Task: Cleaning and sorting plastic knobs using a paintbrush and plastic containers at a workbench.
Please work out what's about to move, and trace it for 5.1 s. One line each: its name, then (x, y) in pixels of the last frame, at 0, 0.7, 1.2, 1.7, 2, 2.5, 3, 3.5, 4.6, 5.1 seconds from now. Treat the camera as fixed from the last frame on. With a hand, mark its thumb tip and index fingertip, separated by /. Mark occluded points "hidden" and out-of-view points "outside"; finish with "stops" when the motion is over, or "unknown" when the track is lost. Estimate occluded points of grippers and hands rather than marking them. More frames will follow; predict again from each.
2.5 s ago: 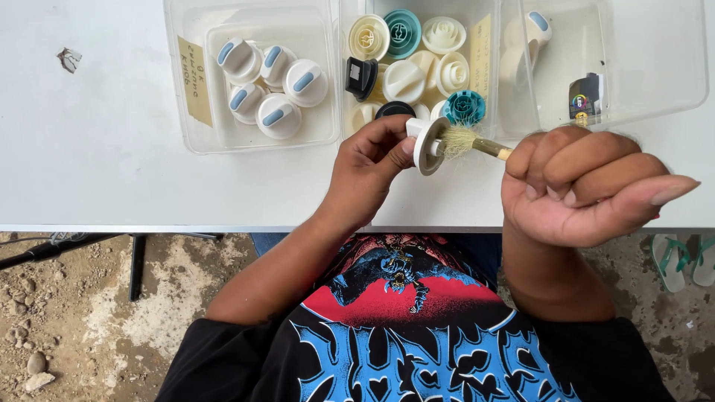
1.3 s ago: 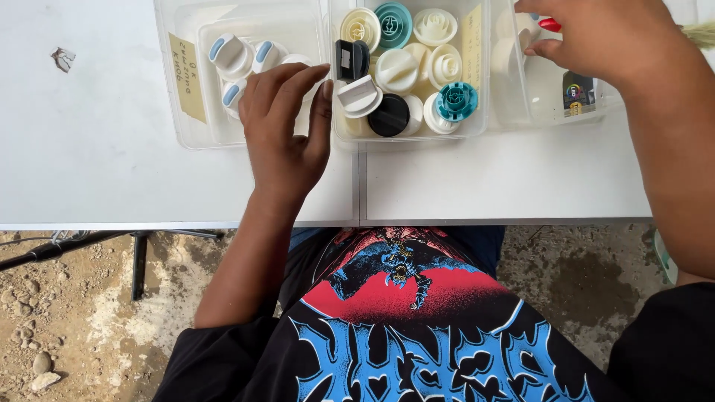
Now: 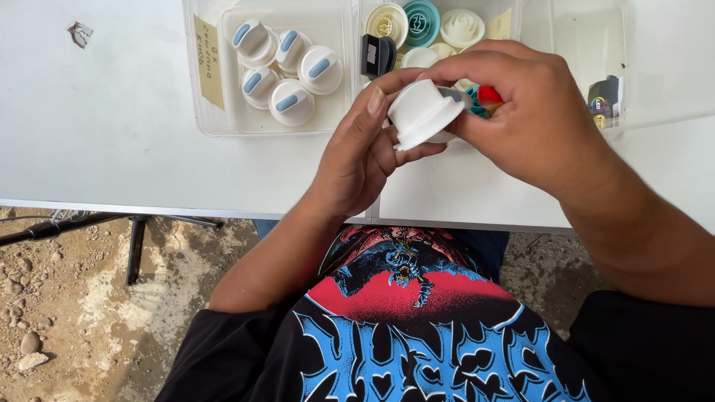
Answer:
paintbrush with red-tipped handle: (494, 95) (493, 108) (620, 204) outside (646, 194) (633, 178) (669, 196) (705, 214) (455, 126) (402, 32)
white knob with blue stripe: (425, 114) (355, 91) (294, 42) stops
white knob with blue stripe: (452, 100) (355, 30) (278, 15) (174, 18) stops
clear container of blue-striped knobs: (274, 61) (274, 61) (274, 61) (274, 61) (274, 61) (274, 61) (274, 61) (268, 39) (163, 51) (163, 63)
tall clear container with dark sticker: (609, 61) (609, 61) (609, 61) (609, 61) (609, 61) (646, 30) outside outside outside outside
left hand: (382, 100)/(423, 78) (349, 86)/(338, 77) (302, 43)/(281, 8) (252, 78)/(245, 69) (228, 113)/(221, 103) (301, 146)/(292, 130) (299, 130)/(285, 102) (283, 115)/(288, 100) (147, 134)/(151, 131) (149, 145)/(153, 147)
right hand: (445, 107)/(427, 78) (412, 84)/(412, 71) (552, 152)/(570, 137) (673, 177)/(708, 146) (604, 168)/(631, 143) (580, 137)/(614, 112) (658, 105)/(647, 105) (711, 165)/outside (334, 134)/(338, 122) (302, 69)/(307, 65)

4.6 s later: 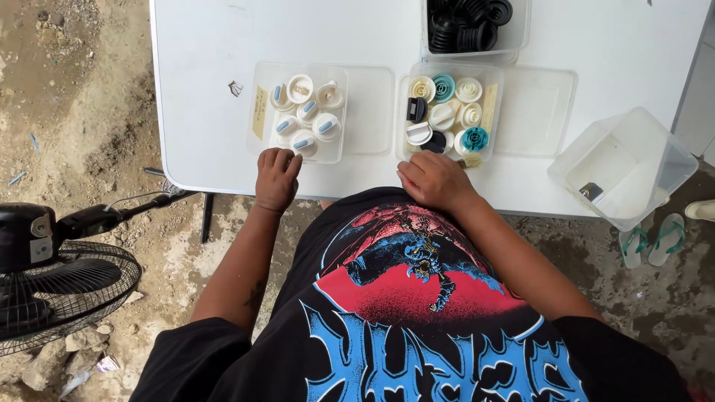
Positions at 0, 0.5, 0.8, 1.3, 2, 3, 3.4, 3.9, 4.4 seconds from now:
paintbrush with red-tipped handle: (456, 165) (433, 115) (486, 108) (638, 160) (614, 144) (586, 153) stops
clear container of blue-striped knobs: (299, 112) (301, 119) (308, 121) (329, 120) (330, 118) (284, 144) (292, 160) (340, 100) (348, 97)
clear plastic lid: (360, 109) (360, 109) (360, 109) (360, 109) (360, 109) (351, 107) (351, 97) (339, 86) (345, 92)
left hand: (295, 160)/(299, 159) (297, 165)/(298, 166) (305, 167)/(307, 168) (316, 169)/(331, 163) (317, 167)/(334, 161) (271, 194)/(275, 193) (274, 201)/(275, 203) (331, 147)/(333, 146) (296, 129)/(287, 114)
right hand: (401, 173)/(403, 167) (385, 138)/(387, 136) (471, 114)/(467, 109) (634, 140)/(631, 150) (611, 119)/(605, 142) (355, 110)/(354, 67) (353, 94)/(362, 48) (348, 126)/(344, 118) (328, 141)/(326, 107)

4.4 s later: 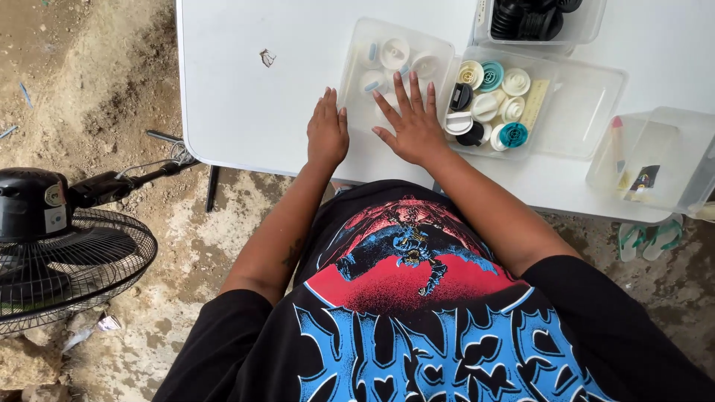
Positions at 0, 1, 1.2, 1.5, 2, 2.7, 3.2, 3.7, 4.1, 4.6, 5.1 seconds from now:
clear container of assorted knobs: (497, 103) (493, 103) (501, 102) (502, 115) (497, 122) (496, 122) (489, 128) (507, 130) (507, 105) (506, 98) (506, 98)
clear plastic lid: hidden hidden hidden (513, 87) (512, 87) (513, 88) (519, 89) (615, 116) (546, 126) (519, 123) (523, 133)
left hand: (340, 110)/(329, 92) (457, 148)/(471, 133) (463, 144)/(464, 146) (464, 160)/(459, 160) (455, 173)/(451, 171) (456, 172)/(452, 170) (443, 171)/(443, 175) (468, 176)/(466, 177) (481, 155)/(478, 156) (442, 160)/(446, 158) (468, 167)/(476, 151)
right hand: (375, 126)/(376, 88) (535, 127)/(539, 124) (569, 129)/(547, 128) (508, 150)/(530, 145) (536, 140)/(539, 138) (526, 143)/(543, 139) (547, 102)/(550, 103) (644, 116)/(679, 100) (529, 121)/(545, 98) (473, 98)/(485, 80) (484, 136)/(504, 104)

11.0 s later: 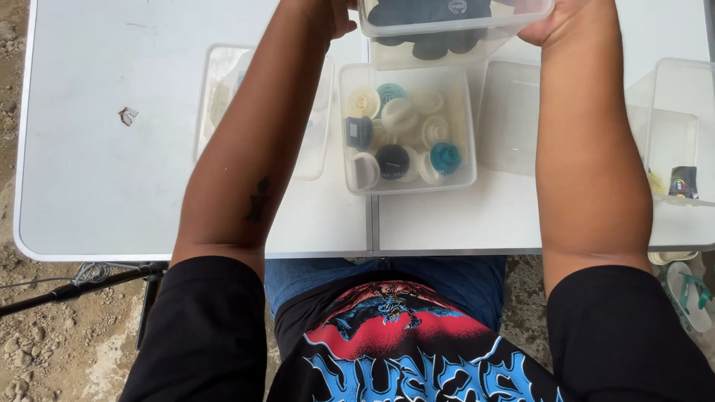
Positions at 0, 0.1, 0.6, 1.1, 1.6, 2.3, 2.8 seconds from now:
clear container of blue-striped knobs: (264, 114) (264, 114) (264, 114) (272, 133) (221, 132) (416, 98) (430, 132)
clear container of black rubber parts: hidden (459, 45) (426, 142) (428, 171) stops

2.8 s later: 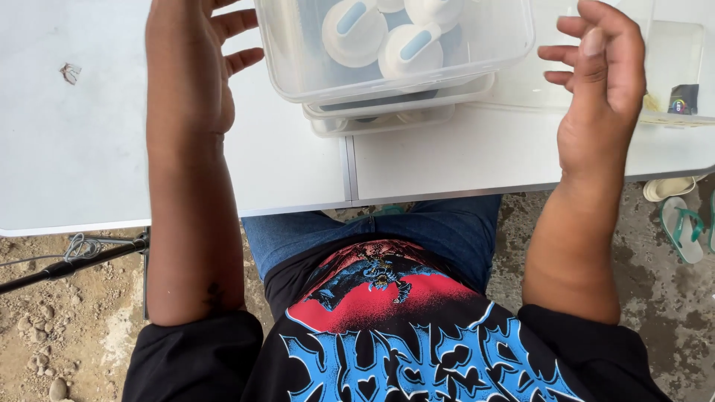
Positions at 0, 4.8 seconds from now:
left hand: outside (265, 136)/(265, 123)

